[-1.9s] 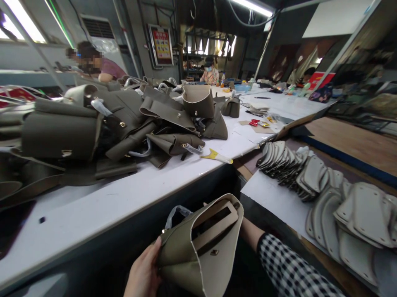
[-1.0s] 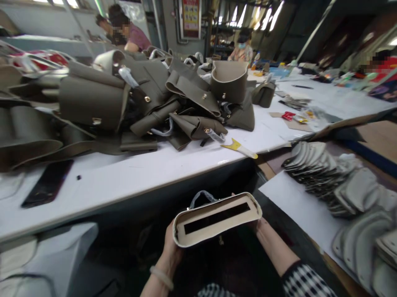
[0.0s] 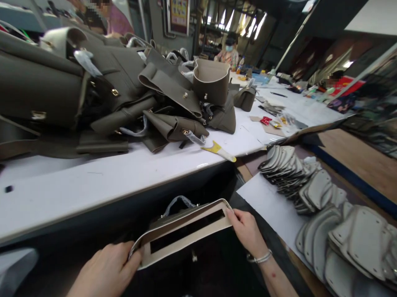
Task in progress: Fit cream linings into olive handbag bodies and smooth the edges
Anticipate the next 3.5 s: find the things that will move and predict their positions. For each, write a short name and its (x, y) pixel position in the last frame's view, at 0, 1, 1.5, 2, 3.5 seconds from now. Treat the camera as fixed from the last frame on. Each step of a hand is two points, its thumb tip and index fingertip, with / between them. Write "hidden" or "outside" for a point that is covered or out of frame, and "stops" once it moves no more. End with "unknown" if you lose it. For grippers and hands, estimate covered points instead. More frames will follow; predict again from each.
olive handbag body: (185, 238) (195, 230) (185, 234) (185, 236) (184, 238)
left hand: (142, 249)/(137, 265) (142, 256)/(134, 278) (129, 261)/(137, 265) unknown

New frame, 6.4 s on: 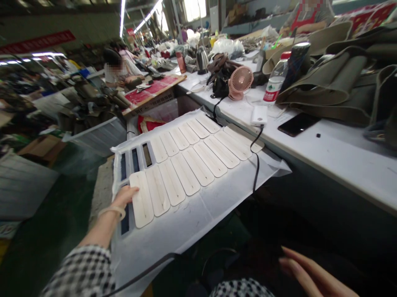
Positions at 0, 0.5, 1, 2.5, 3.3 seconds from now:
cream-topped lining insert: (141, 198) (137, 196) (93, 180) hidden hidden
left hand: (139, 184)/(139, 187) (133, 190)/(136, 194) (92, 168)/(103, 169) outside outside

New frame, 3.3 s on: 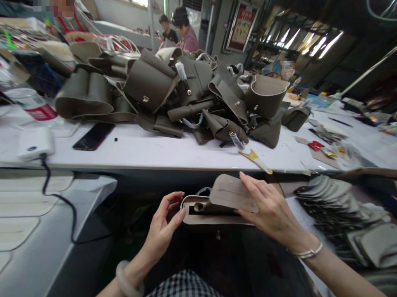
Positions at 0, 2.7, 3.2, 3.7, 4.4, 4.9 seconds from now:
olive handbag body: (217, 229) (209, 223) stops
cream-topped lining insert: (228, 196) (221, 209) stops
right hand: (242, 202)/(245, 172) (197, 219)/(188, 208) (196, 218)/(187, 209) (196, 220)/(187, 209) (196, 217)/(186, 209) (197, 216)/(187, 206)

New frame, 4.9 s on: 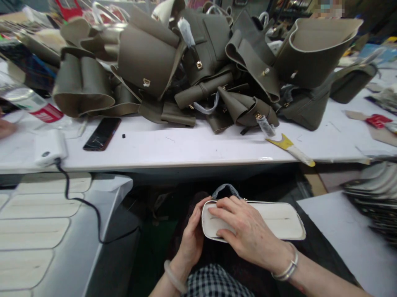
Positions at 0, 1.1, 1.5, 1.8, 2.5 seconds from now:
olive handbag body: (239, 239) (244, 231) (243, 233) (243, 232) (246, 225)

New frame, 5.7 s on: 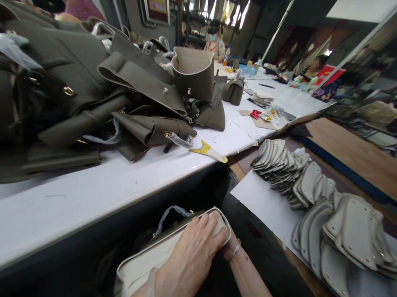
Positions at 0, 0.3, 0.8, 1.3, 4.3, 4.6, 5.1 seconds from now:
olive handbag body: (169, 252) (168, 251) (170, 243) (162, 245) (165, 237) (169, 250) (183, 268)
cream-topped lining insert: (172, 254) (172, 254) (172, 249) (169, 251) (180, 248) (180, 252) (183, 254)
left hand: (210, 238)/(223, 233) (211, 240)/(226, 229) (209, 246)/(225, 232) (202, 245)/(219, 224) (198, 232)/(203, 223) (196, 236)/(201, 225) (164, 241)/(173, 233)
right hand: (215, 209)/(203, 216) (227, 213)/(212, 209) (221, 217)/(211, 216) (217, 216)/(207, 216) unknown

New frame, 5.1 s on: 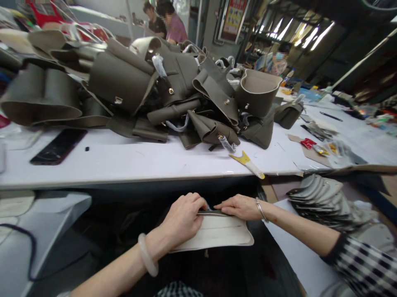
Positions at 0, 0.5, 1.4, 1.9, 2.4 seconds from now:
olive handbag body: (208, 243) (205, 249) (205, 251) (203, 250) (198, 251)
cream-topped lining insert: (210, 233) (209, 237) (207, 238) (202, 236) (206, 237)
left hand: (200, 215)/(207, 213) (198, 220)/(199, 225) (181, 217)/(180, 216) (181, 210)/(182, 214) unknown
right hand: (219, 208)/(212, 208) (199, 206)/(204, 216) (186, 212)/(179, 216) (173, 215)/(167, 218) (173, 218)/(167, 213)

